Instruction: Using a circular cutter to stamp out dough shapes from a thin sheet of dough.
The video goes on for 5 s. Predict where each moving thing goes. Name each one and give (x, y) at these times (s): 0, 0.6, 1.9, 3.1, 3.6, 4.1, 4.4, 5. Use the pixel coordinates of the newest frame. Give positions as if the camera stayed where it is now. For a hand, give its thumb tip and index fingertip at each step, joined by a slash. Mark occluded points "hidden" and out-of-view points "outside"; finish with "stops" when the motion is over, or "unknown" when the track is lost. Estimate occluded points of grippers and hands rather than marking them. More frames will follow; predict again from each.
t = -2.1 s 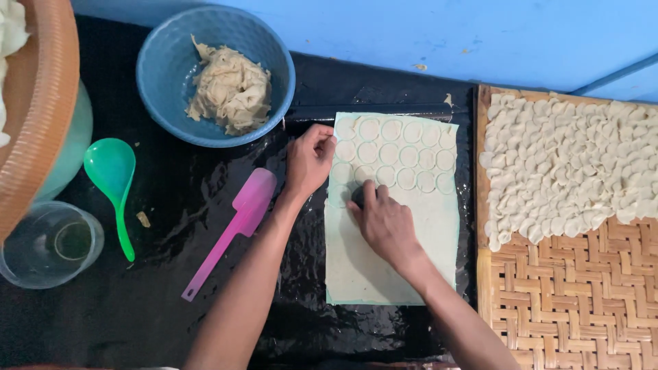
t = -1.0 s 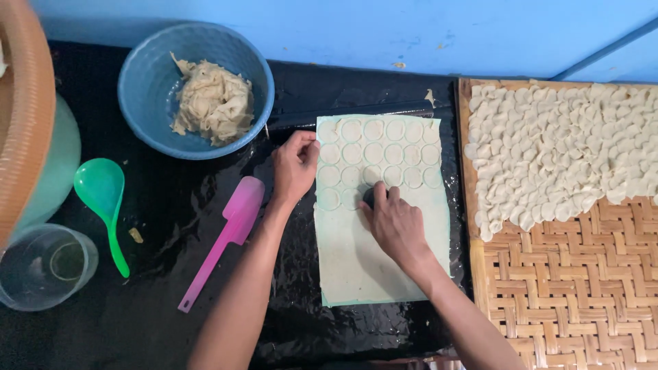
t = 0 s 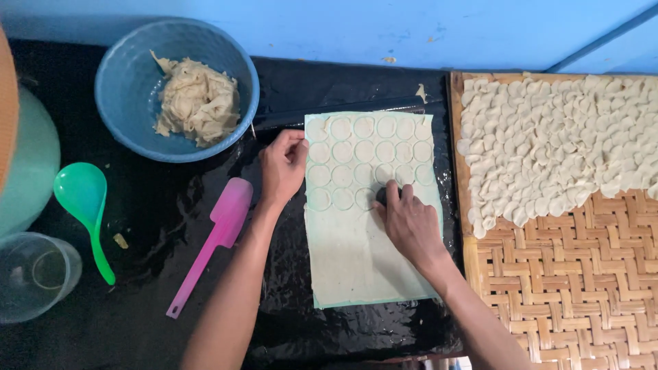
small black circular cutter: (383, 195) (420, 192) (443, 203) (404, 330) (399, 281) (333, 215) (319, 201) (317, 201)
thin dough sheet on green plastic: (373, 209) (373, 209) (373, 209) (374, 210) (370, 181) stops
right hand: (372, 206)/(391, 191) (407, 198)/(428, 186) (432, 206)/(457, 193) (398, 335)/(411, 313) (389, 287)/(404, 279) (325, 225)/(344, 200) (309, 214)/(326, 191) (305, 209)/(328, 195)

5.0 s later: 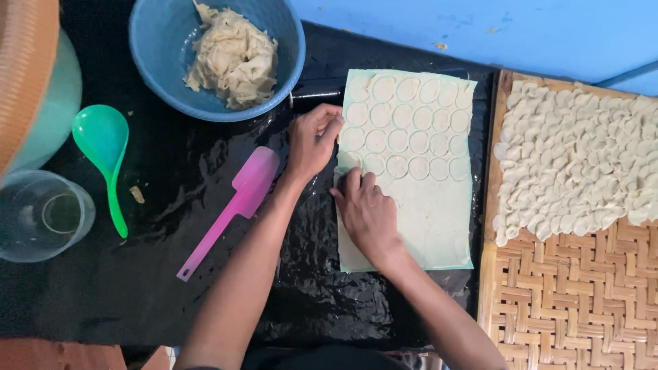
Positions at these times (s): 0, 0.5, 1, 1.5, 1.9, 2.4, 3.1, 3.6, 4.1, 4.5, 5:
small black circular cutter: (345, 184) (348, 209) (345, 210) (372, 186) (370, 185) (404, 189) (391, 191) (413, 192) (419, 194) (414, 192) (432, 194)
right hand: (333, 190)/(358, 180) (333, 219)/(359, 204) (333, 219)/(360, 199) (361, 194)/(382, 178) (355, 196)/(376, 186) (388, 196)/(412, 180) (385, 194)/(411, 184) (399, 200)/(420, 189) (407, 201)/(429, 185) (400, 198)/(423, 190) (416, 198)/(437, 192)

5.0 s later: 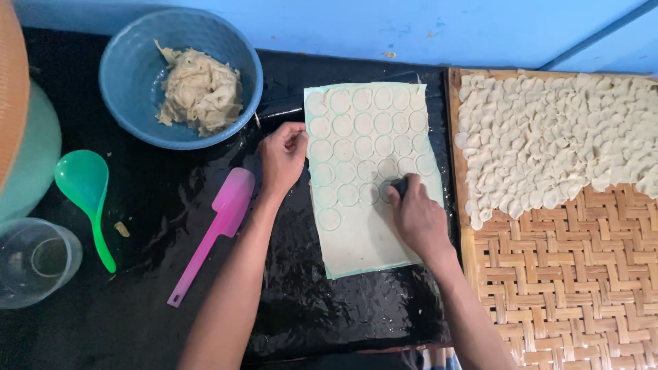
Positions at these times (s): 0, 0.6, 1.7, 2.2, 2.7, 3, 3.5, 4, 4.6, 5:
small black circular cutter: (400, 186) (413, 195) (419, 189) (431, 185) (428, 185) (374, 219) (344, 217) (346, 219) (371, 234) (376, 239)
right hand: (385, 192)/(404, 184) (401, 198)/(424, 188) (407, 192)/(427, 190) (416, 185)/(441, 187) (419, 187)/(445, 182) (367, 225)/(387, 206) (334, 227)/(357, 212) (337, 229)/(357, 216) (358, 239)/(383, 225) (362, 242)/(387, 230)

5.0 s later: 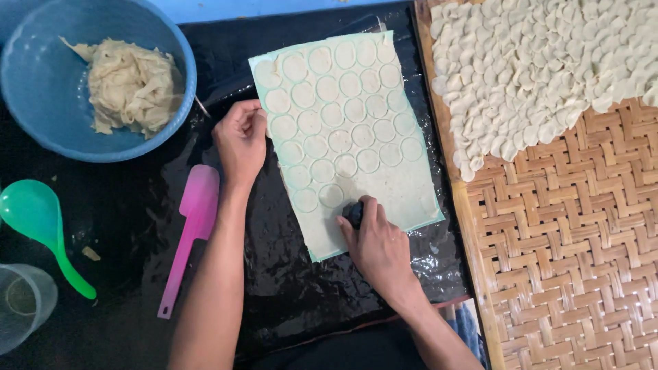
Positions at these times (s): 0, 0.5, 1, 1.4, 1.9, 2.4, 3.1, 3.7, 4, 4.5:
small black circular cutter: (354, 213) (365, 192) (350, 184) (356, 183) (382, 213) (392, 204) (377, 189) (410, 192) (403, 182) (401, 177)
left hand: (262, 112)/(264, 106) (262, 113)/(263, 107) (261, 113)/(263, 106) (267, 111)/(268, 106) (281, 108)/(283, 104) (276, 109)/(276, 105) (270, 111)/(272, 107) stops
right hand: (339, 219)/(365, 201) (352, 199)/(377, 179) (337, 191)/(364, 181) (342, 189)/(367, 177) (368, 213)/(394, 213) (378, 208)/(405, 193) (366, 190)/(393, 185) (393, 194)/(420, 183) (388, 183)/(416, 177) (386, 181)/(414, 179)

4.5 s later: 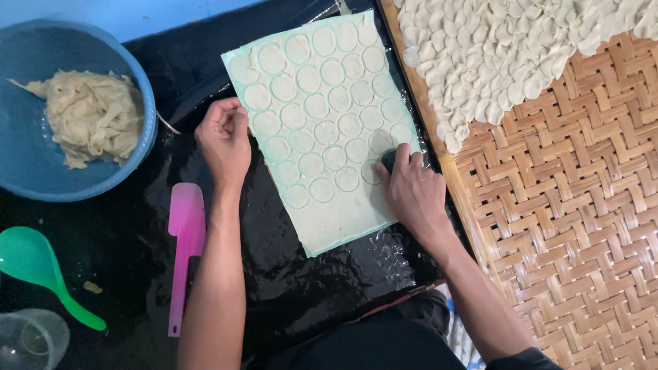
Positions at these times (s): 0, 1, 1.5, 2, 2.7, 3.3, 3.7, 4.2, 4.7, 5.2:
small black circular cutter: (390, 159) (409, 156) (402, 219) (368, 210) (293, 216) (318, 230) (334, 233) (331, 208) (312, 186) (312, 184)
thin dough sheet on green plastic: (326, 132) (326, 132) (326, 132) (326, 132) (326, 132) (326, 132) (330, 131) (322, 108) stops
left hand: (242, 110)/(243, 106) (240, 111)/(241, 106) (238, 111)/(239, 107) (236, 112)/(237, 107) (234, 104)/(235, 99) (235, 104)/(235, 100) (216, 94)/(231, 83) (200, 99)/(243, 93) (210, 105)/(244, 95) (227, 114)/(247, 96)
right hand: (375, 166)/(404, 159) (396, 155)/(426, 153) (391, 220)/(413, 208) (355, 215)/(381, 197) (281, 231)/(303, 203) (304, 239)/(329, 216) (322, 243)/(348, 224) (318, 217)/(344, 197) (301, 196)/(324, 178) (303, 195)/(325, 175)

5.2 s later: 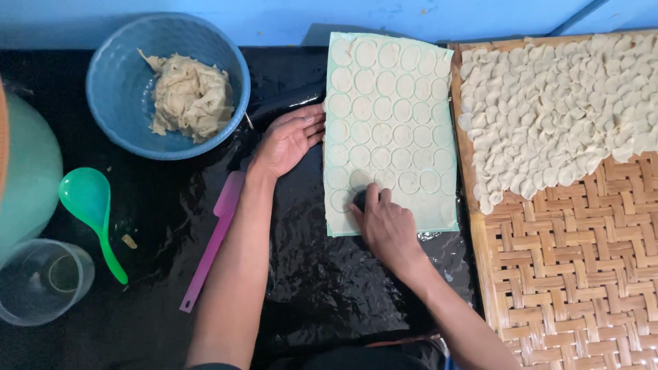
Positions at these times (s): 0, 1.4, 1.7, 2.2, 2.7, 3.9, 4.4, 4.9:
small black circular cutter: (361, 199) (425, 195) (421, 203) (412, 199) (431, 209) (432, 201) (402, 218) (388, 219)
right hand: (351, 207)/(375, 194) (412, 198)/(435, 189) (410, 211)/(431, 192) (401, 207)/(424, 199) (420, 210)/(442, 203) (421, 207)/(446, 199) (392, 227)/(414, 208) (379, 230)/(399, 210)

